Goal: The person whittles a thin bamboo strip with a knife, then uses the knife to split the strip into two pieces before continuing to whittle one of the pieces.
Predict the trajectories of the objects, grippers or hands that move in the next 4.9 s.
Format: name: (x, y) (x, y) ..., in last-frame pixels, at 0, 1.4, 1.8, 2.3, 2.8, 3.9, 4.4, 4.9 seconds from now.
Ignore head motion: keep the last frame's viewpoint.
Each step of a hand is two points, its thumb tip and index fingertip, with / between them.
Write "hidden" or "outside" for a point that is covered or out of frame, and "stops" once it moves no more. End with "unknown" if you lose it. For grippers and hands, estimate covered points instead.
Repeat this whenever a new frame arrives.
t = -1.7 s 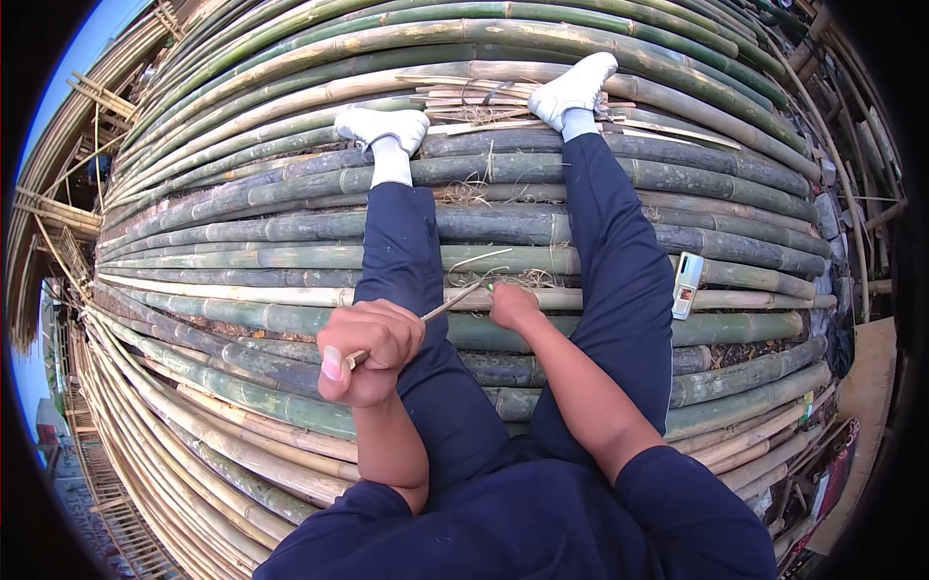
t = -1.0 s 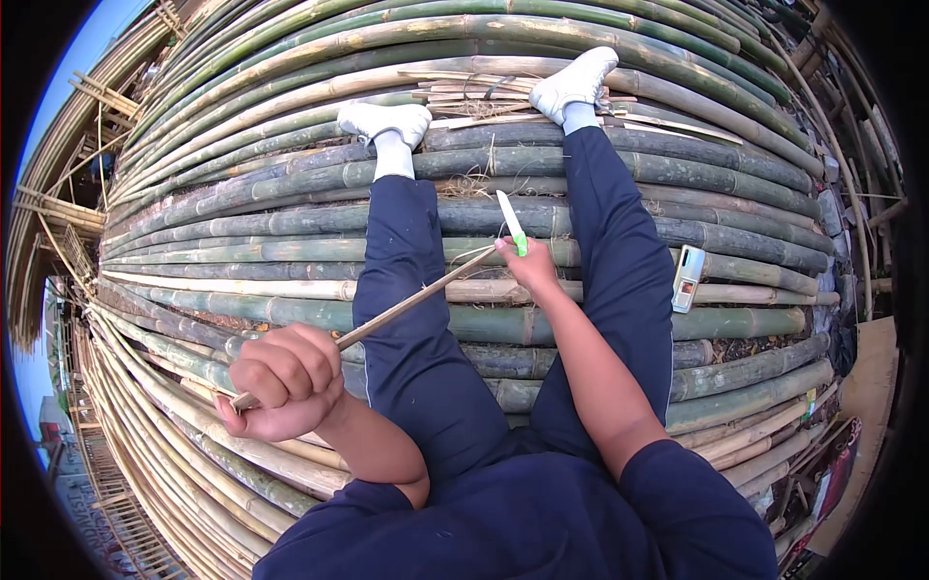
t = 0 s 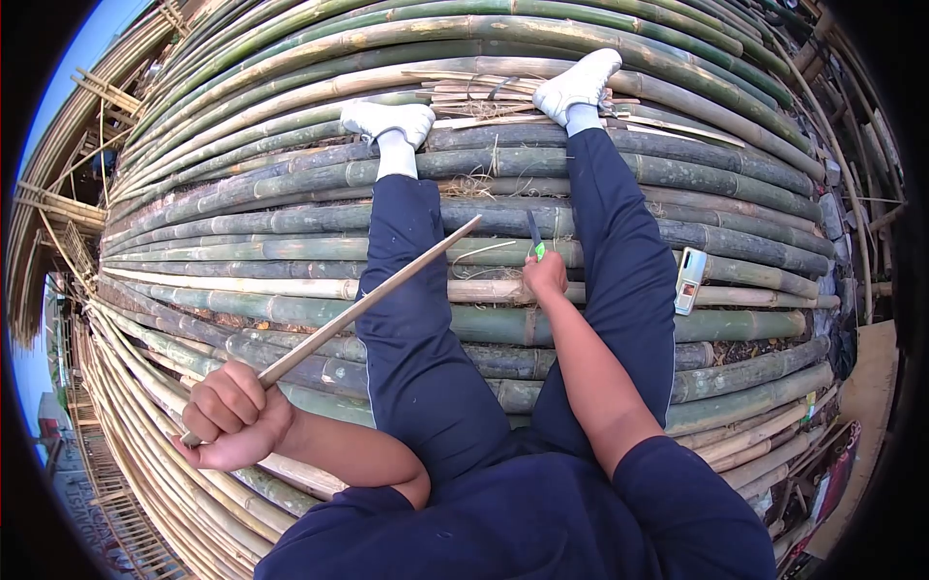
thin pointed bamboo strip: (345, 318) (436, 294) (442, 293) (457, 293) (456, 286) (484, 281) (490, 280) (478, 283)
green-handled knife: (539, 245) (519, 248) (455, 288) (482, 282) (469, 288) (483, 286) (475, 291) (487, 291)
left hand: (167, 439)/(219, 435) (341, 311)/(384, 325) (355, 319)/(388, 325) (375, 324)/(400, 333) (367, 316)/(398, 331) (412, 311)/(424, 331) (414, 305)/(428, 326) (384, 304)/(410, 321)
right hand: (530, 258)/(536, 262) (527, 269)/(527, 277) (468, 309)/(480, 314) (487, 294)/(493, 298) (482, 304)/(490, 311) (487, 299)/(496, 306) (485, 315)/(493, 317) (490, 304)/(498, 312)

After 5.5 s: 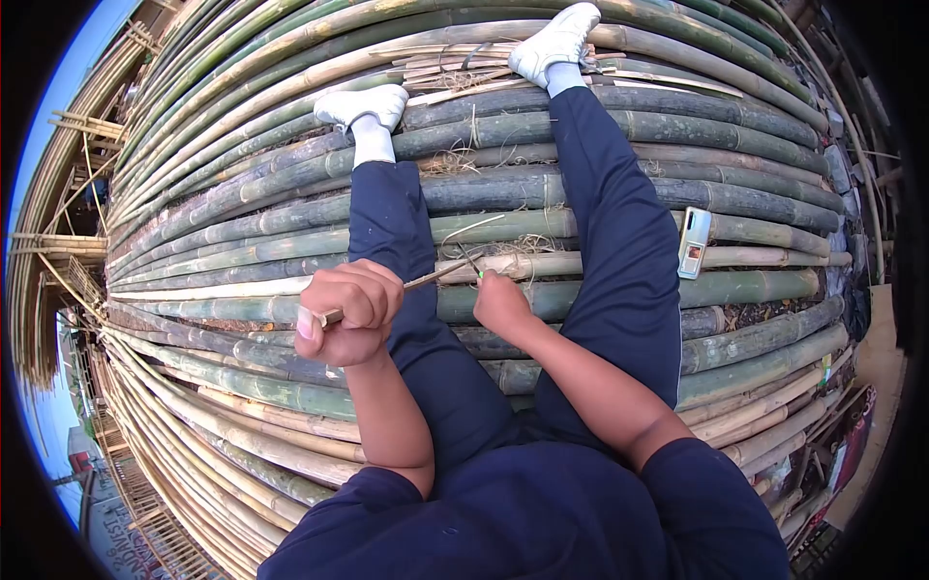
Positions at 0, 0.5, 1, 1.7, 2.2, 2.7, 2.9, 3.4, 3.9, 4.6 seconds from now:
thin pointed bamboo strip: (411, 284) (412, 282) (412, 284) (416, 283) (397, 283) (397, 279) (424, 277) (397, 281) (377, 288) (384, 289)
green-handled knife: (478, 271) (456, 268) (479, 269) (471, 263) (473, 289) (460, 267) (487, 268) (488, 271) (481, 274) (472, 255)
left hand: (298, 319)/(345, 327) (299, 323)/(351, 326) (304, 326)/(352, 327) (310, 324)/(355, 327) (283, 312)/(332, 318) (287, 317)/(341, 326) (336, 327)/(379, 333) (286, 317)/(335, 319) (262, 306)/(311, 315) (274, 314)/(324, 321)
right hand: (475, 280)/(484, 284) (458, 288)/(466, 291) (483, 283)/(490, 285) (486, 284)/(491, 280) (479, 308)/(484, 310) (465, 283)/(474, 291) (490, 279)/(495, 280) (489, 278)/(494, 285) (476, 277)/(482, 278) (477, 271)/(483, 280)

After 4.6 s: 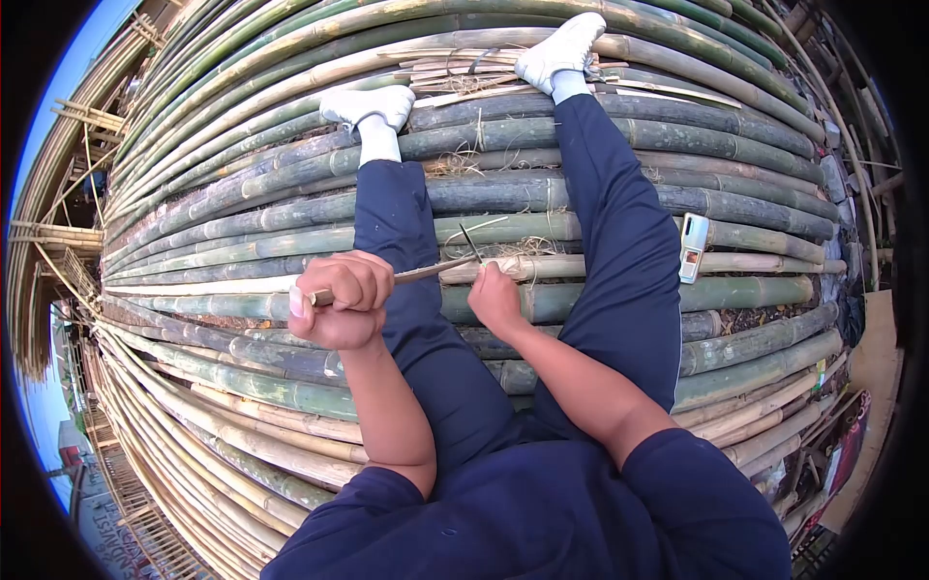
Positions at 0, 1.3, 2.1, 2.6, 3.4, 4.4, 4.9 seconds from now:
thin pointed bamboo strip: (402, 277) (417, 285) (418, 290) (411, 304) (343, 312) (385, 295) (363, 331)
green-handled knife: (476, 255) (489, 277) (491, 272) (488, 266) (512, 218) (524, 202) (518, 213)
left hand: (291, 297)/(338, 308) (301, 301)/(345, 311) (308, 317)/(349, 330) (293, 336)/(335, 351) (201, 426)/(262, 408) (210, 397)/(273, 393) (199, 421)/(263, 417)
right hand: (481, 270)/(486, 280) (488, 287)/(495, 293) (491, 280)/(499, 286) (492, 278)/(499, 283) (509, 217)/(516, 239) (511, 209)/(523, 221) (498, 226)/(503, 231)

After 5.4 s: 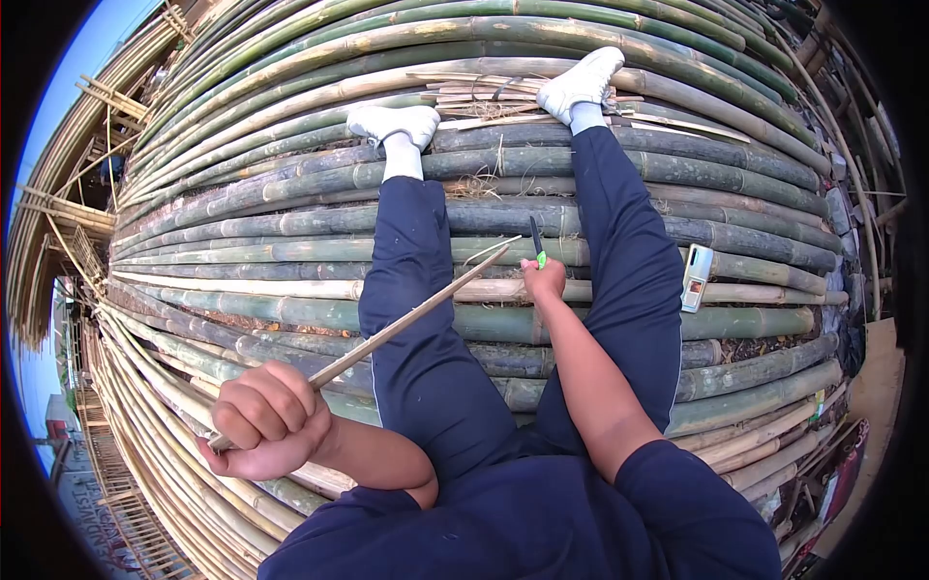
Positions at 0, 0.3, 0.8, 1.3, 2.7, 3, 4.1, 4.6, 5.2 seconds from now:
thin pointed bamboo strip: (374, 341) (354, 325) (389, 329) (402, 321) (411, 287) (418, 289) (426, 289) (436, 287) (444, 271)
green-handled knife: (540, 251) (534, 223) (528, 240) (526, 253) (527, 222) (530, 221) (436, 283) (469, 256) (514, 239)
left hand: (191, 441)/(252, 437) (204, 414)/(261, 410) (219, 398)/(280, 403) (243, 354)/(304, 371) (291, 354)/(356, 347) (294, 380)/(365, 354) (349, 355)/(378, 364) (392, 345)/(403, 355) (402, 331)/(405, 353)
right hand: (519, 264)/(528, 268) (513, 228)/(524, 237) (517, 245)/(529, 261) (517, 267)/(527, 270) (532, 229)/(522, 245) (535, 228)/(525, 245) (446, 308)/(465, 313) (474, 276)/(487, 284) (522, 250)/(530, 267)

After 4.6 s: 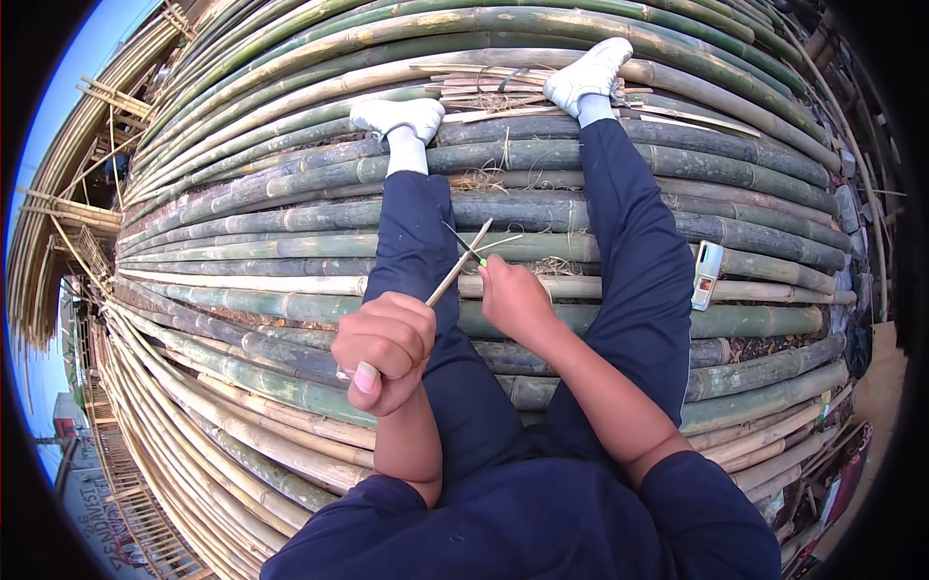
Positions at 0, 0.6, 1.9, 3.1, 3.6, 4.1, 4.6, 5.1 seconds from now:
thin pointed bamboo strip: (437, 294) (446, 277) (407, 306) (453, 292) stops
green-handled knife: (475, 255) (521, 237) (539, 230) (456, 295) (465, 274) (457, 274) (438, 271) (453, 263)
left hand: (391, 357)/(404, 364) (401, 343)/(406, 361) (304, 358)/(344, 378) (398, 358)/(407, 368) (386, 345)/(406, 363) (394, 327)/(408, 348) unknown
right hand: (480, 275)/(493, 283) (528, 249)/(537, 266) (546, 235)/(553, 260) (475, 308)/(492, 320) (474, 290)/(485, 298) (470, 292)/(485, 297) (448, 287)/(463, 289) (457, 281)/(472, 283)

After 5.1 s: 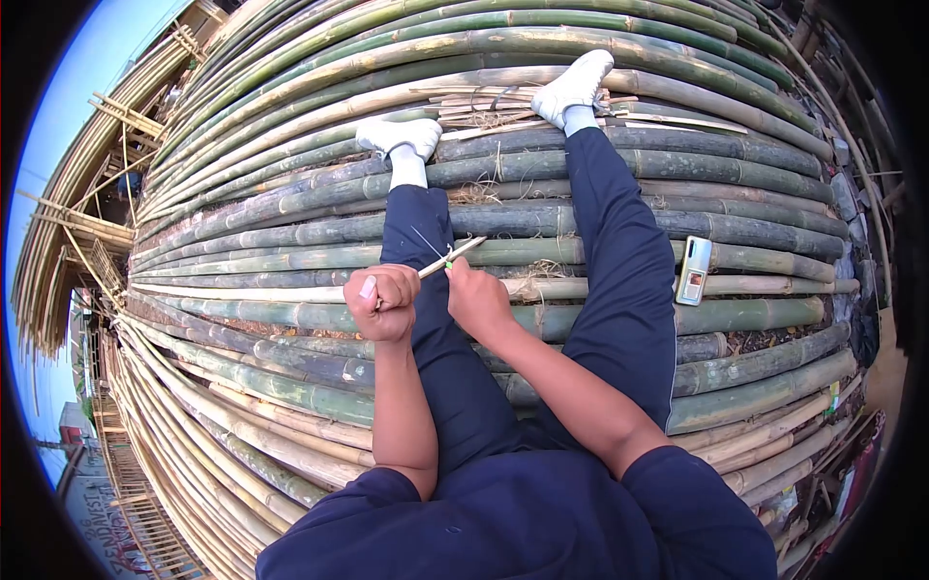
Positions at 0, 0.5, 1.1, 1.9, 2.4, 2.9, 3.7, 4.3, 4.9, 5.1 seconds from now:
thin pointed bamboo strip: (430, 270) (427, 266) (423, 254) stops
green-handled knife: (443, 260) (453, 263) (444, 256) (446, 263) (447, 257) (454, 257) (445, 260) (457, 262) (479, 264) (460, 262)
right hand: (447, 276)/(461, 278) (454, 280)/(467, 285) (449, 268)/(463, 274) (454, 277)/(466, 281) (460, 274)/(474, 277) (463, 269)/(477, 274) (453, 276)/(466, 277) (458, 276)/(470, 277) (482, 274)/(493, 280) (466, 275)/(477, 279)

